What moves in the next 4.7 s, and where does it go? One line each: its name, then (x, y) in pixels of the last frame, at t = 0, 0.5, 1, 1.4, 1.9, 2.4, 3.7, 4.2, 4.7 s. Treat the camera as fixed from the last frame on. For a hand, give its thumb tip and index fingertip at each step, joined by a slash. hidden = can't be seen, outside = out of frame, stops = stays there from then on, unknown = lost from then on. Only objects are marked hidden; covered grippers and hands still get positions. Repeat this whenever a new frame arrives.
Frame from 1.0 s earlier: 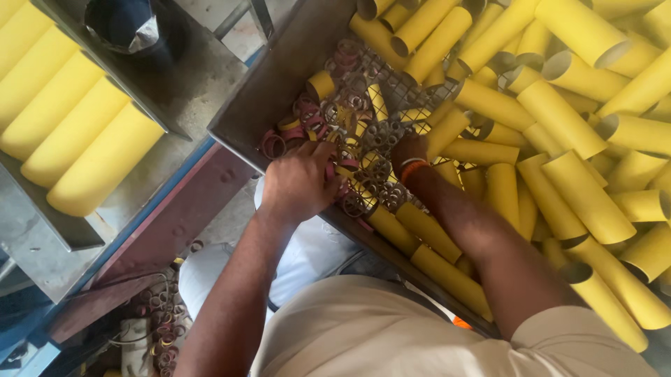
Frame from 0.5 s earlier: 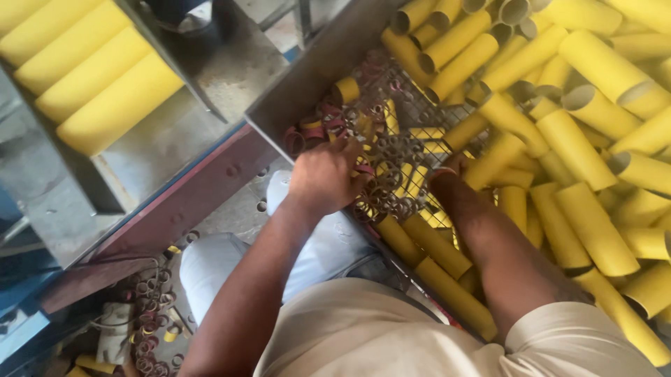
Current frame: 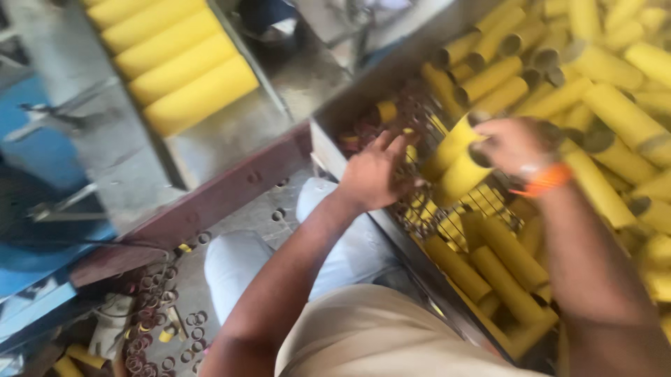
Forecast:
pair of yellow cardboard tubes: (459, 162) (324, 90) (254, 111) (221, 118) (165, 41) stops
pair of yellow cardboard tubes: hidden hidden hidden (413, 179) (413, 179) (415, 181) (254, 108) (210, 118) (190, 84)
left hand: (421, 186)/(414, 133) (331, 147)/(296, 90) (263, 146)/(229, 103) (280, 143)/(281, 109) (397, 166)/(396, 142) (395, 168)/(390, 149) (258, 112)/(231, 57) (212, 120)/(200, 99) (329, 159)/(324, 133)
right hand: (473, 149)/(473, 133) (368, 72)/(366, 58) (298, 71)/(289, 55) (442, 150)/(442, 140) (406, 195)/(421, 184) (407, 194)/(438, 182) (292, 61)/(281, 36) (237, 81)/(230, 69) (466, 147)/(470, 141)

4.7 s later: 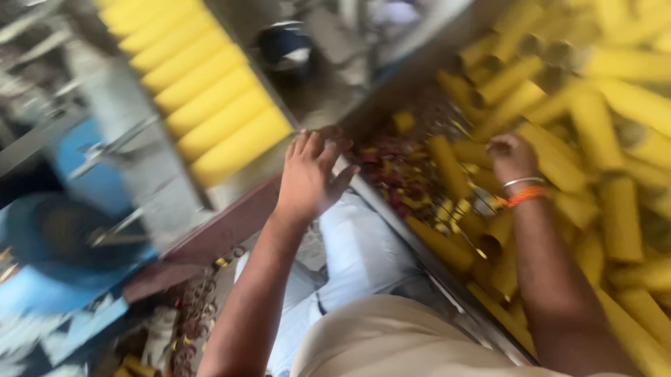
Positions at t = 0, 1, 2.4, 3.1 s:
yellow cardboard tube: (449, 168) (449, 168) (261, 133) (233, 123)
yellow cardboard tube: hidden hidden (324, 136) (266, 160)
left hand: (353, 170)/(347, 146) (442, 180)/(435, 168) (252, 159)/(234, 125) (269, 163)/(267, 131)
right hand: (487, 146)/(491, 140) (461, 160)/(451, 136) (363, 90)/(352, 76) (421, 108)/(426, 95)

